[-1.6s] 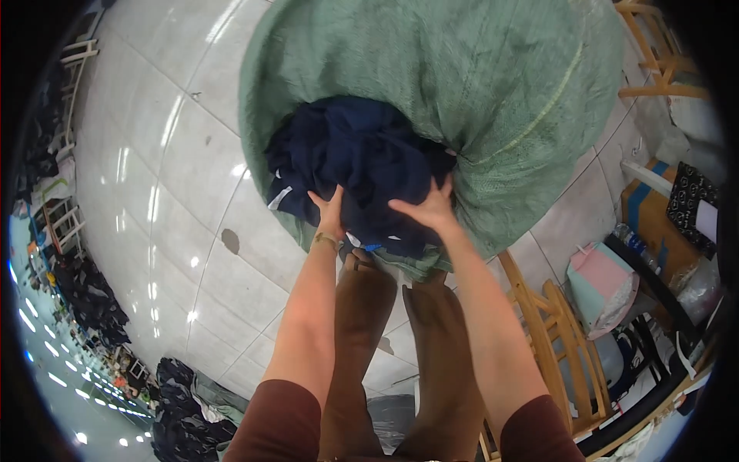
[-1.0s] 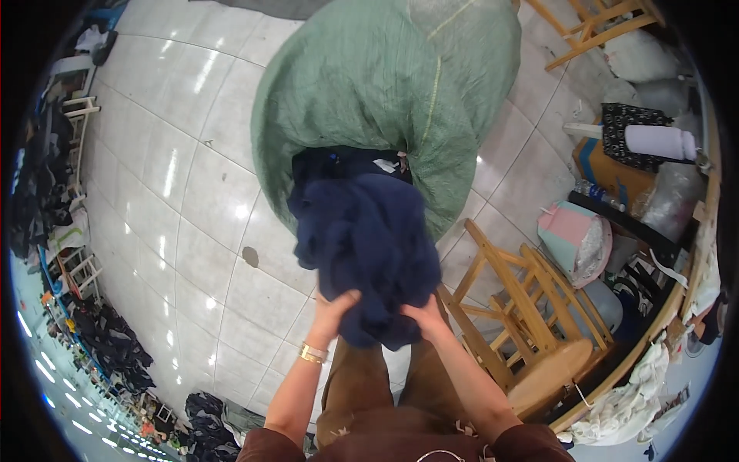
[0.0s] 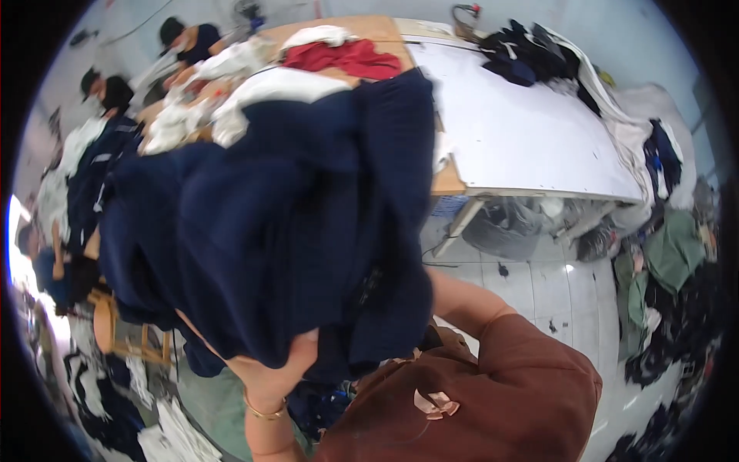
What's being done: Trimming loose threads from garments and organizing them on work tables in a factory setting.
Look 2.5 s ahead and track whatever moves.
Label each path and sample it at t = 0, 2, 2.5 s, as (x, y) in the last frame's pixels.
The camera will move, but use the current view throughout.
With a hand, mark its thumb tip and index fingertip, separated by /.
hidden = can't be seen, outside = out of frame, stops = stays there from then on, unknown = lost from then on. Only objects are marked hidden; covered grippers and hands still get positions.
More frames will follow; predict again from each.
bundle of navy garments: (277, 231) (500, 130) (500, 130)
navy garment with white logo: hidden (578, 115) (552, 122)
left hand: (290, 327)/(211, 299) (529, 171)/(535, 169) (505, 161)/(505, 153)
right hand: (388, 251)/(397, 245) (573, 101)/(575, 93) (552, 88)/(548, 83)

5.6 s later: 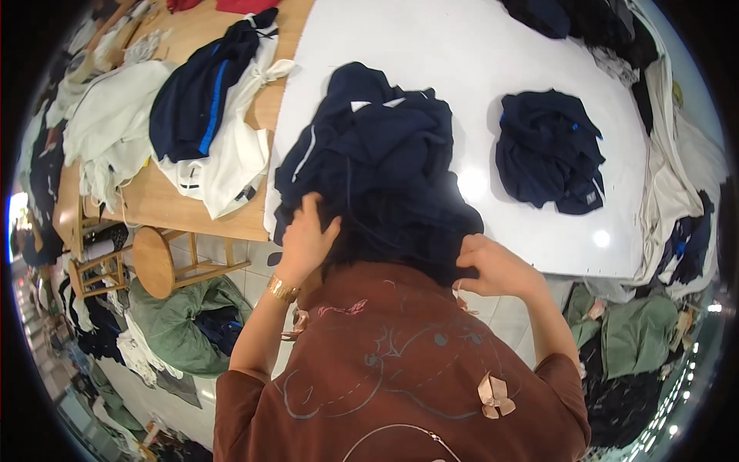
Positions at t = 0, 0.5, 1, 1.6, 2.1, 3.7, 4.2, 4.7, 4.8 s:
navy garment with white panel: (387, 231) (390, 198) (309, 197) hidden hidden hidden hidden hidden hidden
navy shorts with white stripes: hidden hidden hidden hidden (376, 152) (362, 172) (365, 156) (529, 142) (552, 142)
navy shorts with white stripes: hidden hidden hidden hidden hidden (433, 99) (433, 99) (412, 147) (416, 149)
left hand: (336, 220)/(316, 197) (390, 296)/(372, 150) (299, 286)/(307, 248) unknown
right hand: (461, 287)/(462, 271) (376, 255)/(371, 145) (273, 180)/(261, 67) (322, 163)/(324, 136) (428, 164)/(449, 154) (367, 181)/(374, 183) (479, 105)/(475, 111) unknown

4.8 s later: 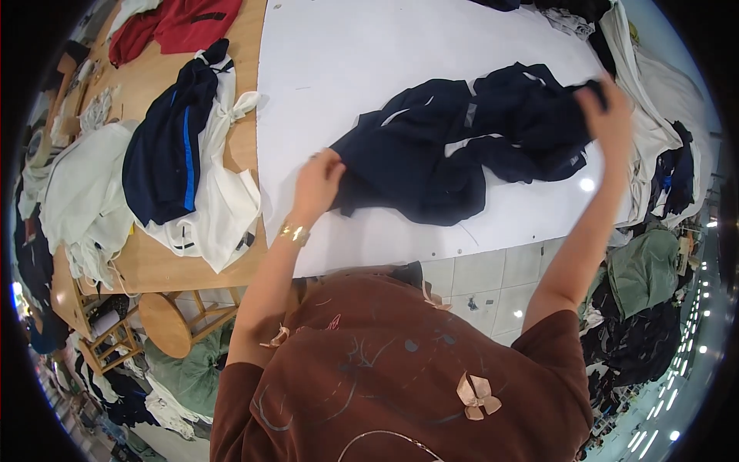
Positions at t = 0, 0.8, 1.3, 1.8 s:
navy shorts with white stripes: (531, 121) (514, 128) stops
navy shorts with white stripes: (404, 156) (311, 200) (322, 217) (327, 161)
left hand: (334, 167)/(328, 159) (340, 162)/(324, 131) (287, 232)/(296, 202) (228, 179)/(224, 177)
right hand: (586, 86)/(599, 74) (338, 206)/(340, 192) (408, 226)/(415, 215) (401, 223)/(398, 218)

